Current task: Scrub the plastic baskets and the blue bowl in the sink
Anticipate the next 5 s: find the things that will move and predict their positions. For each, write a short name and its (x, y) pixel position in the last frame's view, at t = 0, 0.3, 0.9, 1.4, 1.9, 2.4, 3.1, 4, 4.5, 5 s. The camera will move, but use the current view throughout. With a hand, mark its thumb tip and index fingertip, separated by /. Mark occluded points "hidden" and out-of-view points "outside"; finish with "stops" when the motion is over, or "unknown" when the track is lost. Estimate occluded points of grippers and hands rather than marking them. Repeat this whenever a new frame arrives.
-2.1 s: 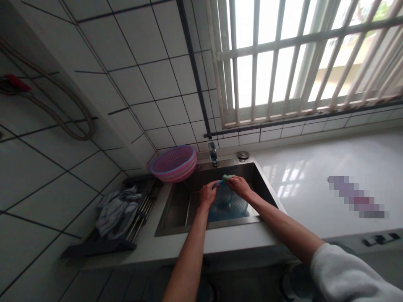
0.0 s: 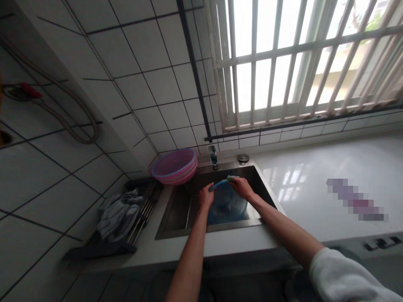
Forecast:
green sponge: (232, 178) (231, 177) (223, 185) (234, 176) (236, 174) (229, 178) (227, 181) (228, 181) (235, 175) (238, 174)
left hand: (215, 188)/(214, 183) (215, 187)/(214, 184) (217, 190)/(219, 186) (213, 186)/(212, 183) (209, 184)/(208, 182) (214, 186)/(214, 182) (218, 188)/(219, 182) (219, 188)/(220, 183) (213, 185)/(214, 180) (208, 183)/(207, 180)
right hand: (230, 183)/(231, 184) (231, 182)/(231, 184) (227, 188)/(225, 191) (232, 181)/(233, 182) (234, 179)/(235, 180) (230, 182)/(230, 183) (229, 184)/(228, 186) (227, 185)/(229, 187) (233, 181)/(234, 183) (236, 178)/(237, 180)

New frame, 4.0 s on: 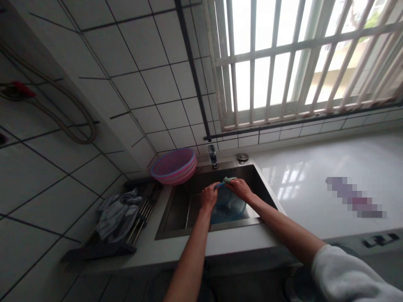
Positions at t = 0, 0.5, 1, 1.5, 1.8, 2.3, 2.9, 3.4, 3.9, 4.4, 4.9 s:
blue plastic basket: (227, 204) (226, 198) (225, 195) (226, 197) (229, 198) (228, 195) (226, 198) (226, 200) (228, 201) (225, 195) (224, 196)
green sponge: (228, 180) (235, 174) (238, 173) (235, 174) (236, 172) (239, 171) (236, 174) (230, 176) (231, 177) (238, 173) (236, 173)
left hand: (218, 187)/(220, 182) (213, 184)/(214, 179) (207, 182)/(207, 179) (210, 183)/(210, 180) (214, 183)/(215, 179) (208, 183)/(208, 179) (210, 183)/(208, 180) (212, 184)/(212, 181) (215, 184)/(216, 181) (207, 183)/(207, 180) (207, 183)/(206, 181)
right hand: (227, 184)/(229, 186) (232, 180)/(234, 182) (236, 177)/(237, 178) (233, 178)/(234, 180) (234, 178)/(234, 178) (237, 175)/(238, 176) (233, 178)/(233, 179) (229, 180)/(230, 182) (230, 181)/(231, 182) (235, 178)/(235, 179) (235, 177)/(236, 179)

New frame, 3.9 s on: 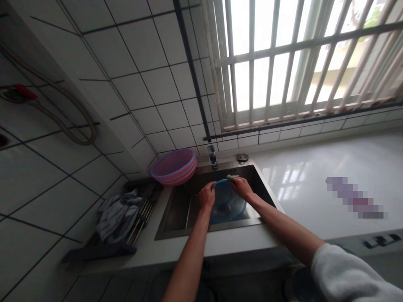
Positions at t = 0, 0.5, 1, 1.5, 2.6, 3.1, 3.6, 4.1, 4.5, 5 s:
green sponge: (231, 178) (237, 173) (236, 174) (235, 173) (230, 178) (229, 178) (236, 174) (235, 177) (243, 170) (232, 177)
left hand: (214, 185)/(216, 182) (207, 183)/(206, 181) (206, 183)/(205, 181) (208, 184)/(208, 181) (216, 188)/(214, 180) (214, 186)/(215, 183) (205, 185)/(205, 182) (207, 186)/(207, 183) (210, 187)/(210, 184) (207, 186)/(206, 184)
right hand: (230, 182)/(230, 183) (235, 178)/(235, 180) (234, 178)/(236, 180) (233, 178)/(234, 179) (230, 182)/(229, 183) (229, 183)/(229, 185) (235, 179)/(236, 181) (233, 182)/(234, 182) (240, 172)/(241, 172) (232, 176)/(236, 182)

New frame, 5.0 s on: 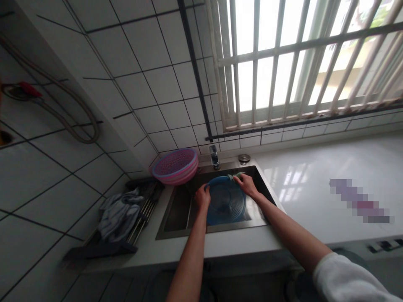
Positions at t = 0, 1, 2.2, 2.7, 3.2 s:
green sponge: (234, 177) (228, 179) (225, 183) (239, 177) (232, 179)
left hand: (209, 186)/(208, 184) (215, 187)/(217, 183) (218, 187)/(221, 182) (207, 183)/(207, 179) (215, 185)/(218, 181)
right hand: (235, 176)/(238, 183) (234, 182)/(227, 179) (235, 186)/(226, 180) (244, 182)/(239, 177) (240, 183)/(233, 181)

